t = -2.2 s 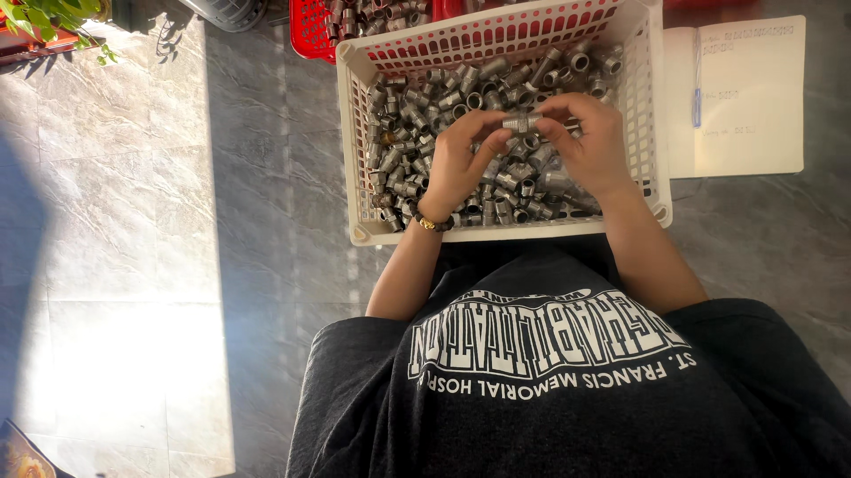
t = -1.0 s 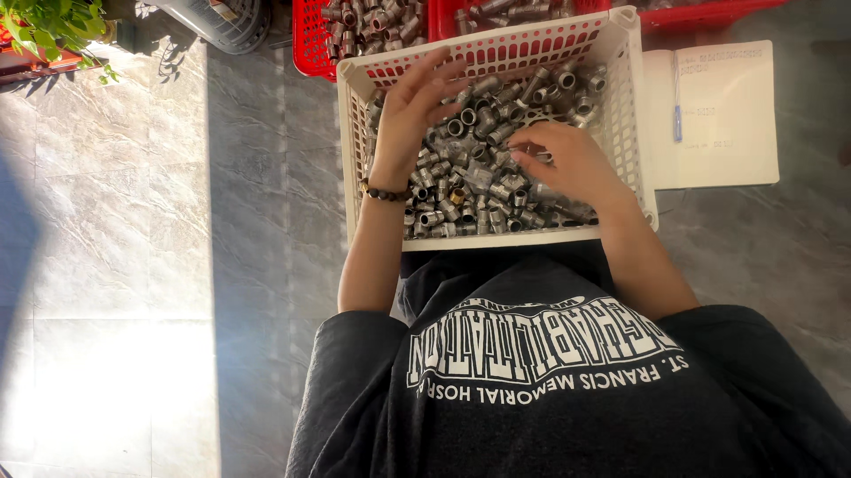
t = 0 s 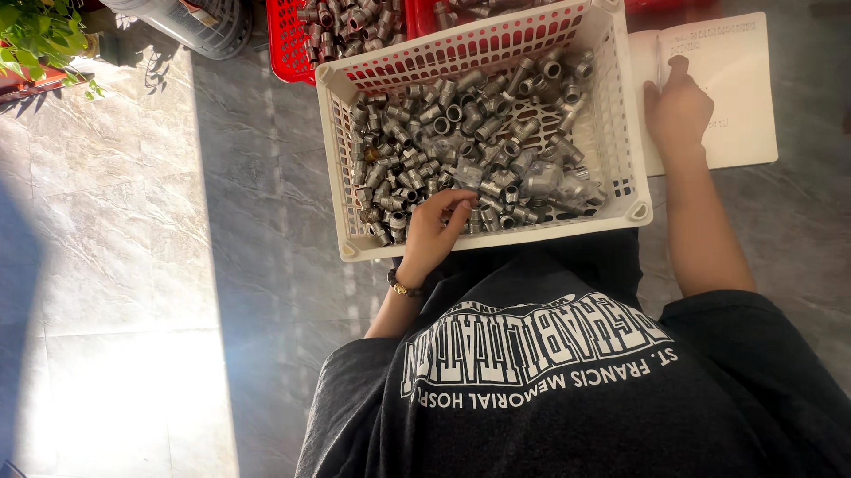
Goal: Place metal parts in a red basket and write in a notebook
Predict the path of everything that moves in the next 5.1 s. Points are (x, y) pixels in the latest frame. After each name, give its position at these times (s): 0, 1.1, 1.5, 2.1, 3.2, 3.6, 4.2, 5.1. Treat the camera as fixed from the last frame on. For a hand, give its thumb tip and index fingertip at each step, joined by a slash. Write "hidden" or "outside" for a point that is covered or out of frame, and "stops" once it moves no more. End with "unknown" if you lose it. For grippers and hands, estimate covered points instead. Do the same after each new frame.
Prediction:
blue and clear pen: (658, 77) (752, 57) (750, 59) (751, 67) (664, 86) stops
left hand: (465, 204)/(477, 196) (454, 196)/(466, 190) (453, 197)/(464, 190) (455, 199)/(466, 192) (416, 169)/(406, 175) (419, 180)/(412, 182) (495, 114)/(490, 84) (491, 117)/(482, 89)
right hand: (657, 81)/(676, 64) (724, 26)/(736, 44) (721, 27)/(734, 44) (728, 28)/(731, 47) (710, 55)/(740, 0) (719, 51)/(742, 3) (534, 104)/(548, 27) (510, 113)/(507, 90)

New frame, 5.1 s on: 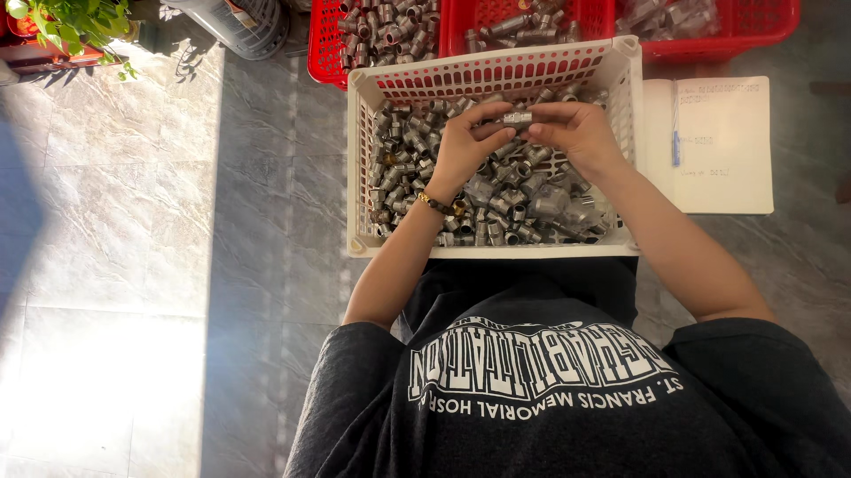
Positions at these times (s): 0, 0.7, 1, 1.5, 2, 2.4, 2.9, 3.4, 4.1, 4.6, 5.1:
silver metal pipe fitting: (516, 119) (524, 126) (527, 119) (524, 113) (517, 124) (528, 115) (531, 121) (532, 119) (372, 11) hidden hidden
left hand: (513, 131)/(507, 104) (525, 138)/(526, 114) (521, 136)/(521, 108) (519, 127)/(514, 101) (525, 135)/(521, 107) (516, 131)/(515, 102) (519, 128)/(519, 113) (523, 132)/(520, 110) (374, 20)/(367, 0) (412, 70)/(409, 47) (533, 230)/(535, 210)
right hand: (531, 130)/(530, 109) (523, 134)/(528, 113) (531, 123)/(537, 106) (534, 118)/(532, 103) (523, 134)/(520, 113) (535, 126)/(540, 99) (532, 125)/(541, 120) (534, 125)/(541, 112) (525, 125)/(528, 107) (536, 120)/(532, 112) (632, 72)/(630, 63)

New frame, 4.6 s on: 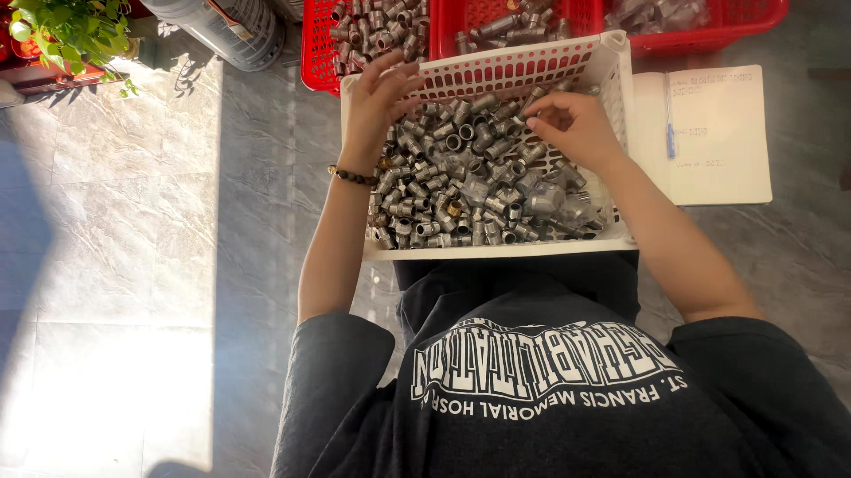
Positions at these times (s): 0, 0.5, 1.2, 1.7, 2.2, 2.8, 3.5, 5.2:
blue and clear pen: (669, 117) (681, 109) (694, 101) (767, 104) (754, 111) (753, 111) (691, 110) (668, 121)
left hand: (403, 76)/(400, 54) (530, 230)/(532, 210) (530, 232)/(532, 219) (530, 230)/(532, 219) (531, 231)/(532, 220) (531, 233)/(533, 221) (531, 232)/(533, 220) (474, 186)/(482, 192)
right hand: (528, 121)/(524, 113) (623, 70)/(620, 61) (698, 90)/(710, 77) (768, 64)/(760, 72) (730, 76)/(739, 91) (727, 80)/(736, 99) (700, 86)/(686, 84) (685, 39)/(679, 43)

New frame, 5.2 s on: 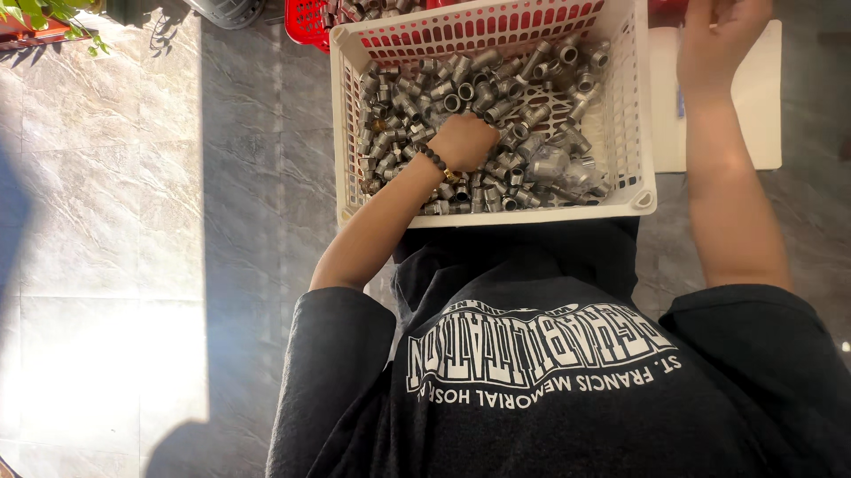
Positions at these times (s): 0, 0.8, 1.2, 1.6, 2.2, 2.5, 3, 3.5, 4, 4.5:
metal fitting in clear plastic bag: hidden (487, 75) (492, 72) (499, 78) (510, 75) (512, 79) (505, 78) stops
left hand: (469, 146)/(477, 153) (488, 63)/(489, 67) (492, 89)/(491, 54) (500, 91)/(489, 59) (499, 89)/(494, 57) (499, 92)/(495, 60) (493, 92)/(493, 58) (491, 88)/(488, 57) (491, 81)/(493, 86) (492, 90)/(491, 60)
right hand: outside (496, 108)/(492, 57) (507, 90)/(505, 54) (504, 92)/(501, 57) (509, 92)/(517, 55) (508, 96)/(517, 60) (501, 97)/(511, 61) (511, 96)/(513, 57) (515, 81)/(510, 76) (511, 98)/(514, 64)

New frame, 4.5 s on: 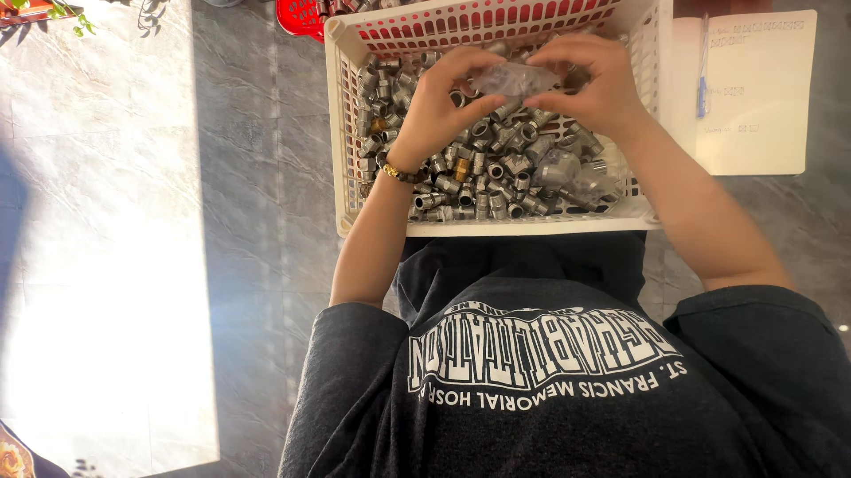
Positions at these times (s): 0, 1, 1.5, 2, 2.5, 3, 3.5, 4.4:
blue and clear pen: (702, 68) (702, 68) (702, 68) (702, 68) (759, 80) (829, 96) outside (818, 50)
left hand: (505, 96)/(504, 63) (498, 74)/(498, 42) (500, 72)/(504, 49) (511, 86)/(517, 69) (516, 102)/(524, 98) (519, 111)/(528, 108) (520, 108)/(528, 107) (512, 106)/(519, 104)

